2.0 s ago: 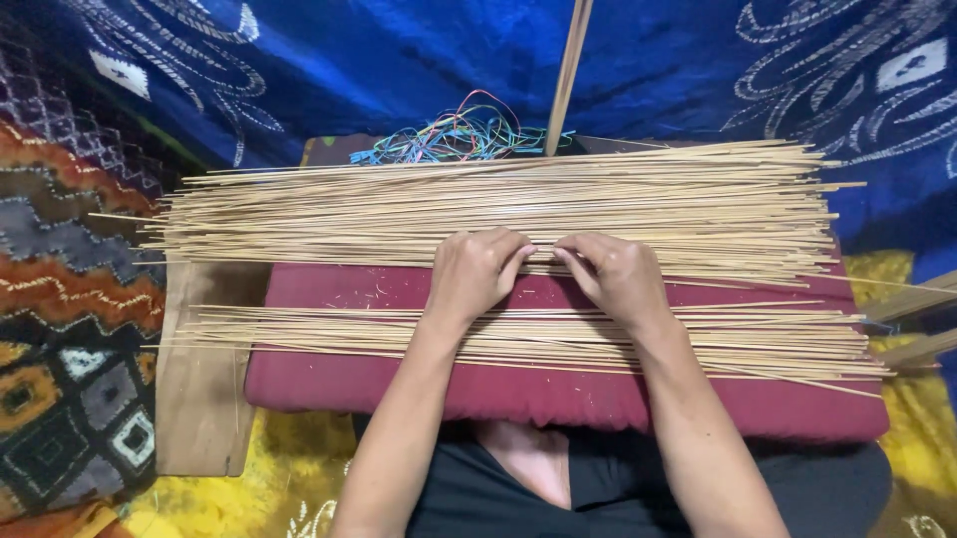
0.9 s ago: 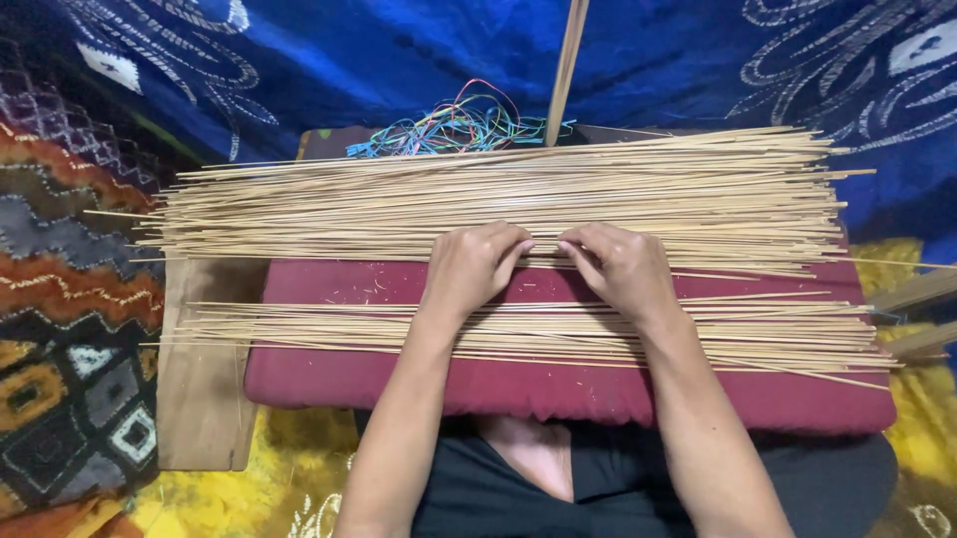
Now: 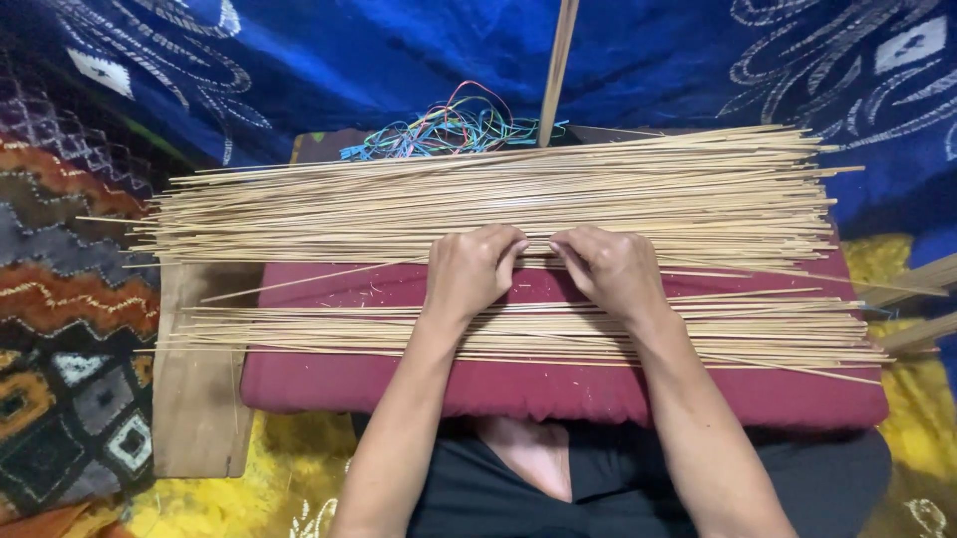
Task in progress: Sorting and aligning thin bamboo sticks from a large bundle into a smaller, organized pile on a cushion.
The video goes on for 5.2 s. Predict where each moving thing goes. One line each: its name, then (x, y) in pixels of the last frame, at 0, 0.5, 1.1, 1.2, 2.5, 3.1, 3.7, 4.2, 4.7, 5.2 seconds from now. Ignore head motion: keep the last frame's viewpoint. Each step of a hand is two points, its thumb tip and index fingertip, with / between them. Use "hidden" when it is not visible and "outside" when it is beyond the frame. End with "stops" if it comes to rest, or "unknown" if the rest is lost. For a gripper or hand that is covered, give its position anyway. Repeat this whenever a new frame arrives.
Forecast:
thin bamboo stick: (576, 245) (554, 244) (534, 241) (535, 240) (514, 242) (489, 241) (471, 239) (444, 247) stops
right hand: (563, 250)/(555, 248) (568, 248)/(561, 246) (564, 248)/(558, 248) (563, 248)/(557, 246) (569, 247)/(561, 249) (569, 248)/(562, 246) (579, 241)/(574, 240) (569, 247)/(564, 246) stops

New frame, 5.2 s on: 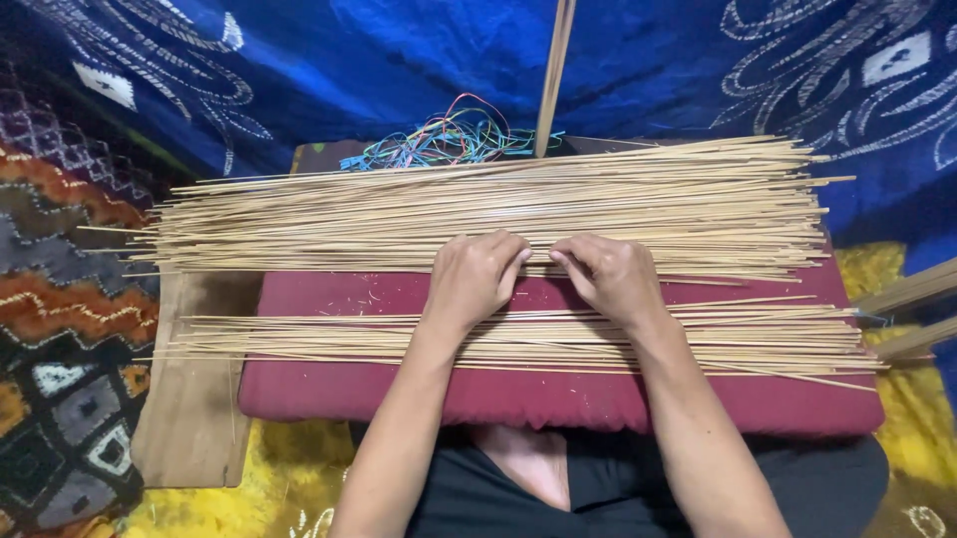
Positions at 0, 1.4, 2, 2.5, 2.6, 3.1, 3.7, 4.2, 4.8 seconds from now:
thin bamboo stick: (437, 248) (401, 249) (376, 252) (370, 258) (370, 262) (365, 262) (368, 260) (372, 275) (452, 276)
left hand: (523, 254)/(522, 254) (519, 258)/(528, 262) (531, 267)/(531, 265) (533, 264)/(534, 262) (531, 263)/(532, 262) (528, 267)/(531, 264) (526, 258)/(526, 256) (519, 256)/(525, 254) (542, 284)/(545, 278)
right hand: (562, 257)/(555, 257) (565, 262)/(558, 260) (560, 268)/(553, 267) (562, 262)/(557, 262) (562, 262)/(556, 262) (559, 265)/(552, 266) (569, 257)/(563, 257) (576, 250)/(568, 250) (602, 286)/(580, 276)

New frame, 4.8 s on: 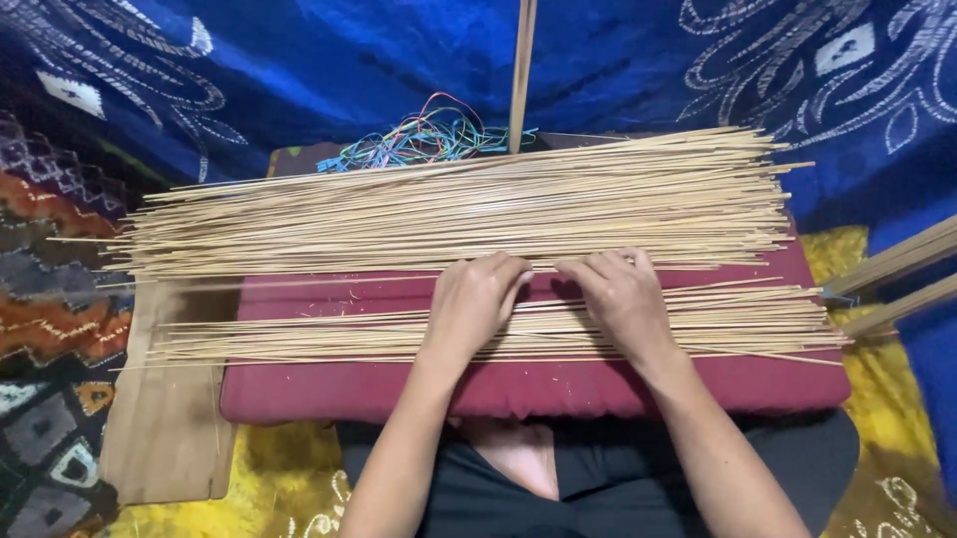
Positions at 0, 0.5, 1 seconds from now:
thin bamboo stick: (437, 276) (495, 297) hidden
left hand: (524, 279)/(527, 274) (466, 305)/(476, 302) (494, 376)/(484, 316)
right hand: (582, 280)/(561, 271) (686, 292)/(666, 288) (625, 345)/(620, 312)

